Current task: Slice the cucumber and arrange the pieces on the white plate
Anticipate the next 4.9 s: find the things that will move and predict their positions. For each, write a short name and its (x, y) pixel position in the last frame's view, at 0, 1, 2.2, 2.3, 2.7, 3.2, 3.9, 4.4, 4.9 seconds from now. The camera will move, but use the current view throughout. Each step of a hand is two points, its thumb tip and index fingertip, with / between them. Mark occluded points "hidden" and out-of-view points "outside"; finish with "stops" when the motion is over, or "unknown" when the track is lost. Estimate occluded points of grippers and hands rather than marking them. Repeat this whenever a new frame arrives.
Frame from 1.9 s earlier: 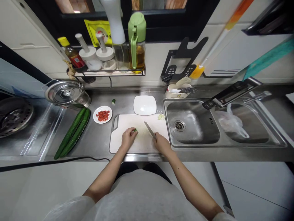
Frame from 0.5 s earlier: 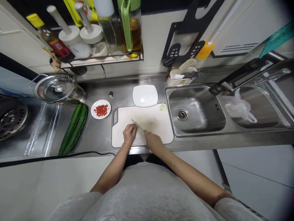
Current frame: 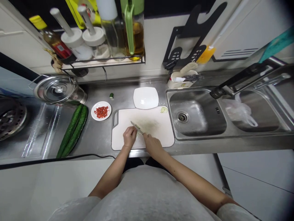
kitchen knife with black handle: (142, 133) (141, 131) (139, 130) (139, 130) (139, 130) (140, 129) (139, 129) (153, 129) (158, 133)
left hand: (135, 129)/(137, 130) (135, 129)/(136, 131) (134, 129)/(136, 131) (134, 129)/(136, 131) (134, 130)/(136, 131) (135, 129)/(137, 129) (136, 129)/(137, 128) (134, 130)/(132, 127) (146, 131)/(147, 126)
right hand: (148, 139)/(145, 135) (145, 137)/(143, 135) (144, 135)/(142, 134) (144, 135)/(142, 134) (144, 136)/(142, 134) (145, 135)/(142, 134) (145, 134)/(142, 133) (156, 132)/(152, 127) (156, 135)/(150, 128)

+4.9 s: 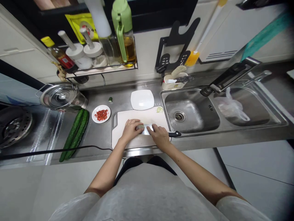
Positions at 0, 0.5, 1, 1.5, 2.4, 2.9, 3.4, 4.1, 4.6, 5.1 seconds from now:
kitchen knife with black handle: (154, 131) (156, 131) (157, 131) (147, 131) (144, 130) (142, 131) (141, 130) (140, 130) stops
thin cucumber slice: (140, 127) (130, 118) (128, 116) stops
left hand: (143, 129)/(143, 125) (131, 117)/(131, 117) (126, 116)/(126, 114) (135, 129)/(136, 127) stops
right hand: (153, 132)/(147, 127) (159, 133)/(155, 129) (159, 133)/(157, 129) (150, 134)/(149, 133) (148, 136)/(146, 135) (147, 135)/(145, 136) (146, 134)/(144, 135) stops

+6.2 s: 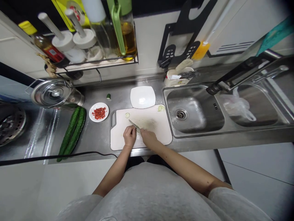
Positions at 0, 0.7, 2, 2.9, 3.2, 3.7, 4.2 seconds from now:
kitchen knife with black handle: (139, 129) (144, 130) (168, 129) (150, 131) (146, 132) stops
left hand: (134, 128)/(136, 128) (132, 130)/(132, 127) (128, 114)/(129, 114) (132, 130)/(133, 128) (134, 126)/(135, 125) (135, 127)/(136, 125) (135, 127)/(137, 126)
right hand: (145, 133)/(142, 133) (150, 134)/(147, 132) (171, 132)/(167, 127) (152, 134)/(152, 135) (148, 135)/(148, 134) (148, 135)/(148, 134) (150, 137)/(147, 137)

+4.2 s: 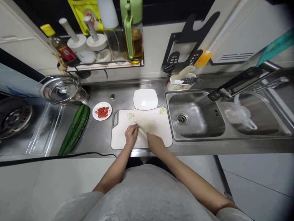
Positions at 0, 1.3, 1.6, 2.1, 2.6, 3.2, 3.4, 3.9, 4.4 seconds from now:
kitchen knife with black handle: (145, 133) (142, 131) (142, 131) (141, 130) stops
right hand: (151, 138)/(148, 138) (147, 137)/(145, 137) (147, 136)/(144, 137) (146, 135)/(144, 135) (145, 136)/(143, 134) (144, 134)/(142, 134) stops

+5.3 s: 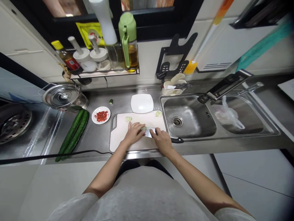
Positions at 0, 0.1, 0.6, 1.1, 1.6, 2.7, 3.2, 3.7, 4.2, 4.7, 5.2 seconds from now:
kitchen knife with black handle: (156, 134) (157, 135) (160, 135) (162, 135) (145, 133) (143, 134) (142, 134) (141, 133) (140, 132) stops
thin cucumber slice: (144, 129) (143, 129) (134, 120) (129, 117) (132, 118) stops
left hand: (144, 132)/(146, 125) (144, 131)/(146, 127) (132, 120)/(133, 119) (129, 117)/(129, 116) (132, 129)/(133, 129) (136, 129)/(137, 128) (135, 129)/(137, 130) stops
right hand: (155, 135)/(150, 130) (156, 136)/(151, 131) (164, 138)/(159, 133) (163, 138)/(161, 133) (147, 136)/(147, 137) (146, 137)/(145, 136) (148, 140)/(144, 139) (145, 138)/(143, 138) (144, 138)/(142, 138) stops

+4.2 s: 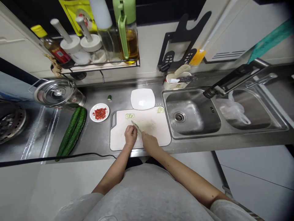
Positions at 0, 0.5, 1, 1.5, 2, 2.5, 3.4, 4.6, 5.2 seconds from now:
kitchen knife with black handle: (141, 131) (140, 130) (139, 130) (140, 129) (140, 129) (142, 130) (160, 134) (164, 133) (145, 132)
thin cucumber slice: hidden hidden hidden hidden hidden (138, 125) (143, 129) (128, 115) (127, 116)
left hand: (135, 128)/(137, 130) (134, 128)/(137, 130) (134, 128)/(137, 130) (135, 128)/(137, 129) (135, 128)/(137, 129) (134, 128)/(136, 127) (145, 130)/(144, 129) (126, 115)/(127, 114) (136, 126)/(136, 124)
right hand: (145, 137)/(143, 137) (145, 136)/(142, 135) (144, 136)/(142, 135) (144, 135)/(142, 135) (145, 135)/(143, 135) (146, 134)/(145, 132) (160, 136)/(155, 132) (168, 136)/(165, 131) (149, 135)/(148, 136)

